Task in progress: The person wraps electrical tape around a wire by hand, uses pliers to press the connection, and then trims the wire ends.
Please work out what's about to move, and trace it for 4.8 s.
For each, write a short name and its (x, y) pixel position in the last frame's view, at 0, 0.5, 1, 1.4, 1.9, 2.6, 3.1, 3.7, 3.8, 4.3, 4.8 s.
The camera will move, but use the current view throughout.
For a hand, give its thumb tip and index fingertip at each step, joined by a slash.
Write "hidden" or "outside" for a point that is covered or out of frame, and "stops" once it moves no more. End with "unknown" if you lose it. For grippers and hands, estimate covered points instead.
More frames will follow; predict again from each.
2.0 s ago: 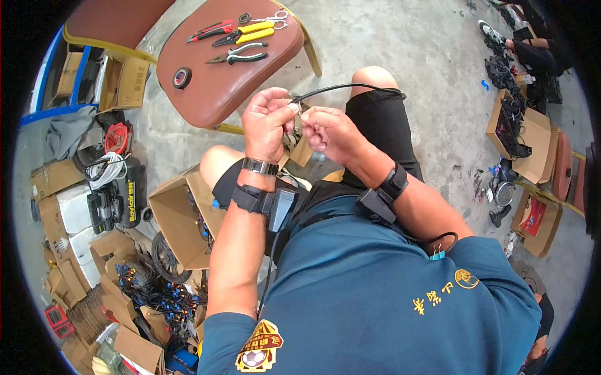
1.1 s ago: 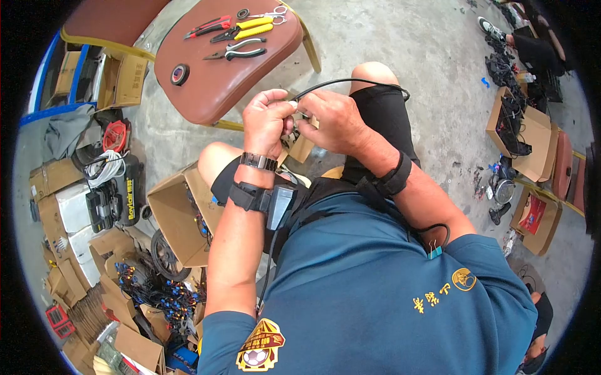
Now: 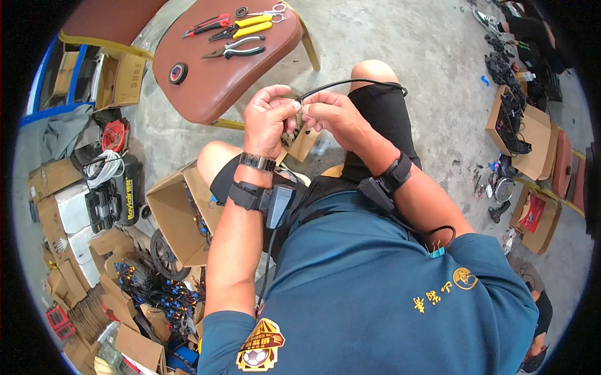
black cable: (343, 82) (344, 83) (342, 85) (343, 88) (342, 88) (343, 88) (343, 94) (343, 95) (344, 95) (340, 87) (330, 103)
left hand: (295, 104)/(289, 90) (299, 111)/(294, 94) (295, 117)/(290, 100) (293, 120)/(287, 100) (293, 121)/(286, 100) (295, 126)/(292, 103) (291, 132)/(294, 109) (290, 125)/(291, 112) (291, 124)/(292, 111) (272, 118)/(272, 104) (284, 135)/(285, 114)
right hand: (306, 108)/(303, 107) (303, 112)/(302, 103) (302, 118)/(298, 102) (299, 120)/(296, 108) (298, 122)/(294, 108) (301, 125)/(295, 112) (308, 124)/(298, 115) (316, 128)/(304, 111) (319, 128)/(306, 109) (324, 136)/(322, 136) (331, 109)/(330, 103)

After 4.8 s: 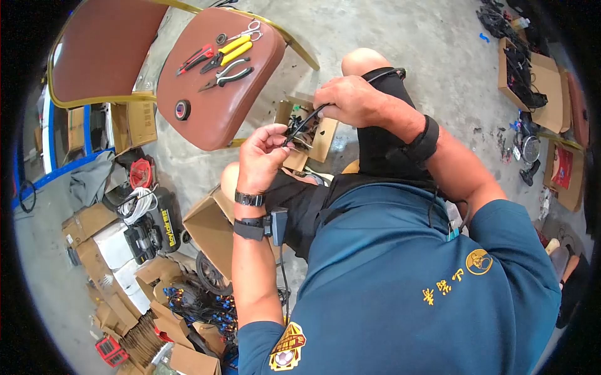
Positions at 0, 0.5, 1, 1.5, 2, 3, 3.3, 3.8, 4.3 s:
black cable: (324, 106) (330, 104) (324, 104) (318, 106) (307, 109) (357, 96) (320, 119) (321, 121) (336, 155)
strip of black electrical tape: hidden hidden hidden hidden hidden (293, 149) (297, 176) (273, 112) (303, 106)
left hand: (288, 147)/(284, 127) (296, 144)/(285, 130) (291, 157)/(285, 139) (274, 169)/(268, 153) (267, 152)/(268, 147) (283, 143)/(285, 132) (282, 147)/(279, 139) (284, 152)/(281, 147) (308, 183)/(299, 175)
right hand: (326, 111)/(324, 106) (330, 112)/(327, 107) (326, 114)/(323, 108) (327, 110)/(326, 104) (325, 142)/(314, 131) (283, 142)/(273, 146) (325, 208)/(311, 198) (315, 141)/(288, 122) (277, 54)/(264, 39)

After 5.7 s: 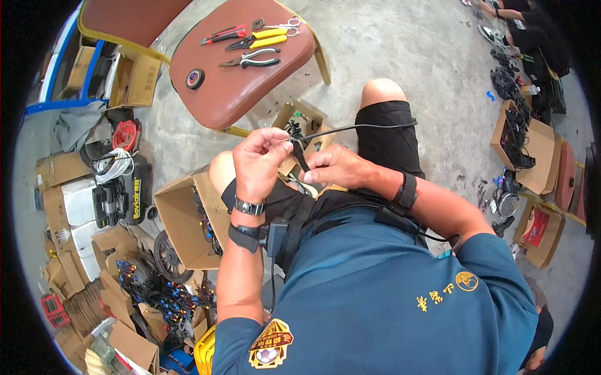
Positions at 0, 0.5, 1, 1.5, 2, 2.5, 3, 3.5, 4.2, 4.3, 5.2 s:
black cable: (346, 128) (346, 122) (351, 122) (320, 130) (350, 147) (317, 153) (319, 152) (320, 156) (352, 121) (355, 121) (347, 114)
strip of black electrical tape: (301, 157) (304, 164) (306, 168) (353, 101) (313, 39) (314, 162) (302, 141) (307, 148) (298, 141) (300, 142) (305, 162)
left hand: (289, 143)/(286, 133) (292, 145)/(291, 132) (287, 143)/(294, 134) (292, 140)/(291, 136) (307, 166)/(308, 156) (302, 156)/(301, 148) (298, 159)/(301, 148) (309, 168)/(308, 161) (289, 139)/(294, 132) (288, 141)/(295, 136) (276, 134)/(278, 123)
right hand: (306, 179)/(313, 183) (310, 182)/(301, 184) (324, 201)/(307, 193) (393, 149)/(329, 109) (313, 43)/(309, 29) (316, 146)/(331, 143) (308, 147)/(310, 143) (307, 142)/(311, 137) (325, 151)/(312, 125) (316, 149)/(303, 126) (317, 181)/(305, 188)

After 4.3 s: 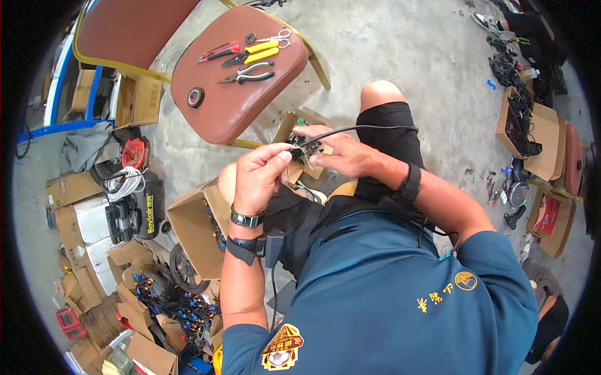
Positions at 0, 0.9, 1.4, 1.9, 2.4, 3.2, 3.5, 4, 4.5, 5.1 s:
black cable: (349, 128) (342, 122) (284, 140) (348, 142) (363, 185) (351, 150) (350, 150) (352, 145) (345, 133) (281, 162)
strip of black electrical tape: (298, 154) (302, 174) (316, 148) (298, 70) (316, 85) (318, 176) (297, 161) (298, 164) (299, 166) (287, 121)
left hand: (286, 154)/(292, 148) (275, 148)/(276, 136) (272, 148)/(272, 137) (295, 174)/(295, 166) (310, 210)/(320, 203) (292, 171)/(293, 159) (290, 173)/(288, 161) (295, 169)/(297, 167) (283, 152)/(287, 147) (292, 157)/(294, 149)
right hand: (316, 158)/(300, 137) (314, 191)/(304, 199) (394, 223)/(318, 167) outside (305, 63)/(313, 55) (330, 176)/(318, 152) (303, 163)/(292, 154) (304, 162)/(302, 157) (308, 189)/(303, 191) (305, 145)/(268, 132)

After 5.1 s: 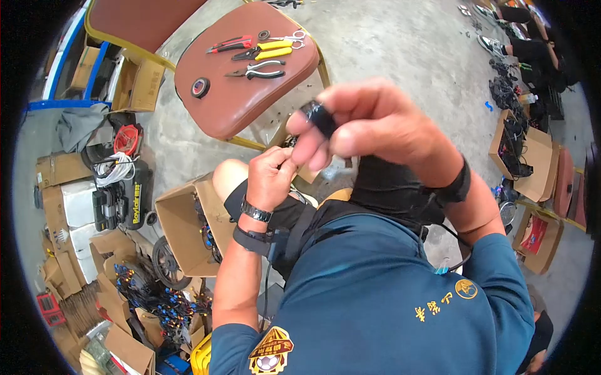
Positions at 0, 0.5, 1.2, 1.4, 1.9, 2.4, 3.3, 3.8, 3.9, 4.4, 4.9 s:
black cable: (285, 161) (340, 143) (348, 184) (340, 176) (349, 145) (350, 145) (353, 139) (343, 138) (339, 138) (309, 153) (358, 142)
strip of black electrical tape: (319, 118) (335, 96) (309, 132) (301, 153) (295, 146) (297, 163) hidden hidden hidden hidden hidden
left hand: (297, 158)/(300, 150) (287, 158)/(289, 151) (300, 204)/(300, 198) (293, 195)/(293, 189) (289, 163)/(290, 160) (287, 157)/(289, 153) (288, 156)/(293, 148) (280, 155)/(283, 147) (271, 156)/(274, 148) (279, 170)/(280, 158) (278, 168)/(282, 161)
right hand: (337, 144)/(295, 127) (351, 142)/(331, 107) (314, 98)/(296, 93) (313, 130)/(295, 122) (306, 154)/(297, 134) (297, 176)/(305, 172) (324, 171)/(320, 172) (319, 169)/(322, 176) (332, 171)/(335, 172) (309, 162)/(303, 149) (292, 167)/(293, 163)

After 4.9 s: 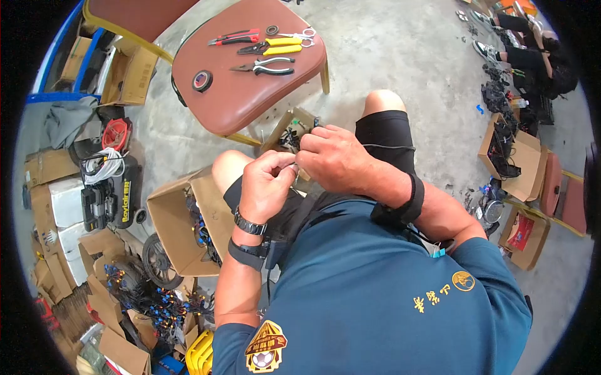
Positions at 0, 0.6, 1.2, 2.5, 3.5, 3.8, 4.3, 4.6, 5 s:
black cable: (374, 145) (317, 153) (300, 170) (333, 133) (359, 126) (360, 127) (360, 128) (349, 147) (330, 160)
gray-and-black needle-nose pliers: (263, 67) (263, 67) (263, 67) (289, 62) (334, 174) (334, 172) (339, 170) (358, 163) (357, 159)
left hand: (293, 168)/(296, 161) (290, 167)/(293, 160) (293, 175)/(297, 167) (291, 155)/(290, 151) (293, 139)/(298, 135) (293, 139)/(298, 135) (297, 144)/(302, 138) (305, 163)/(310, 155) (309, 169)/(315, 161)
right hand: (309, 167)/(311, 163) (315, 163)/(311, 153) (315, 172)/(316, 166) (298, 63)/(282, 57) (349, 189)/(332, 190) (348, 187)/(333, 187) (350, 181)/(339, 186) (379, 178)/(372, 167) (382, 161)/(379, 146)

